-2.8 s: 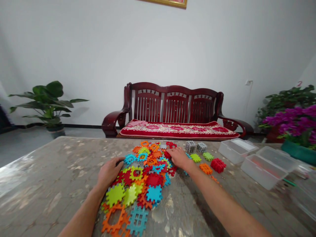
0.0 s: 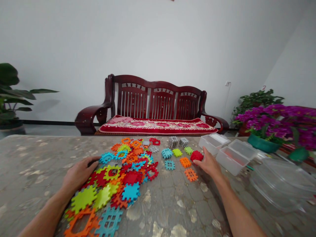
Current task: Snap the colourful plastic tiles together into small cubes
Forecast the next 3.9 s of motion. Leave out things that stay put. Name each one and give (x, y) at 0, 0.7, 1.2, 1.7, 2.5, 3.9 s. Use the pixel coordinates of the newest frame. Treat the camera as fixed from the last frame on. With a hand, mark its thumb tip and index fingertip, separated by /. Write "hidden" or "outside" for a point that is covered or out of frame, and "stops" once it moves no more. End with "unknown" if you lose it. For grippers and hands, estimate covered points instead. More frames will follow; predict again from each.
red plastic tile with opening: (152, 173) (152, 173) (152, 173) (152, 173) (152, 173) (198, 155)
right hand: (195, 159)/(203, 147) (193, 159)/(200, 147) (194, 157)/(201, 147) (195, 156)/(200, 148) (171, 169)/(168, 164) (200, 157)/(203, 147)

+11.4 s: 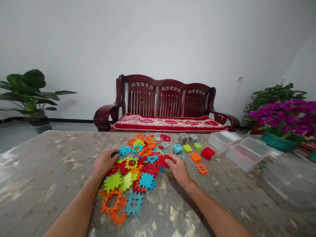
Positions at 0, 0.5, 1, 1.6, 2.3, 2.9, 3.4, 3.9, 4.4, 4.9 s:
red plastic tile: (163, 161) (164, 162) (163, 162) (161, 167) (167, 161) (212, 145) (210, 150) stops
right hand: (164, 161)/(161, 157) (165, 166)/(165, 155) (163, 166)/(164, 153) (163, 170)/(164, 158) (169, 166)/(165, 154) (212, 149)/(211, 143) (211, 153)/(209, 146) (210, 154)/(212, 145) (209, 152)/(210, 143) (162, 173)/(155, 162)

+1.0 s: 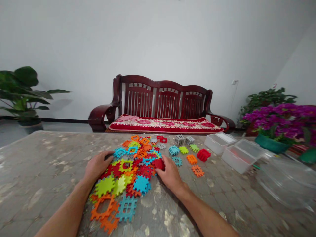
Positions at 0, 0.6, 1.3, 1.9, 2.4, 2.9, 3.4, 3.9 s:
red plastic tile: (159, 164) (157, 170) (163, 163) (208, 147) (206, 152) stops
right hand: (159, 169)/(160, 155) (159, 173)/(160, 160) (164, 169)/(161, 156) (208, 151)/(207, 145) (207, 155)/(206, 148) (206, 156)/(208, 147) (205, 154)/(206, 145) (158, 175)/(150, 164)

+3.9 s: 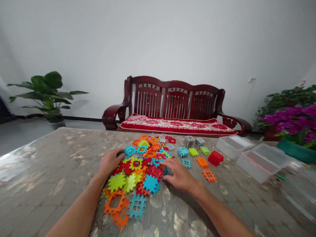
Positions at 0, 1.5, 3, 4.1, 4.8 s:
red plastic tile: (155, 172) (176, 169) (217, 154) stops
orange plastic tile: hidden (159, 171) (159, 171) (167, 162) (173, 170)
right hand: (167, 176)/(159, 164) (176, 174)/(175, 160) (200, 153)/(196, 149) (171, 159)/(167, 161) (172, 176)/(173, 160)

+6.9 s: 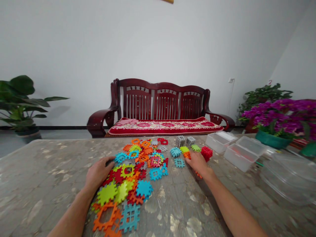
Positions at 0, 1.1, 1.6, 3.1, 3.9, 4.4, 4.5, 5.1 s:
blue grid tile: (180, 163) (180, 163) (179, 164) (175, 157) stops
blue window tile: (156, 174) (156, 174) (156, 174) (156, 174) (155, 168) (166, 166) stops
blue plastic tile: (163, 170) (163, 170) (163, 170) (164, 175) (162, 176) (166, 176) stops
right hand: (188, 157)/(189, 155) (177, 155)/(175, 153) (179, 152)/(175, 147) (166, 180)/(159, 174) (159, 168)/(157, 171) (171, 158)/(167, 161) (169, 161)/(167, 160) (167, 170)/(165, 161)

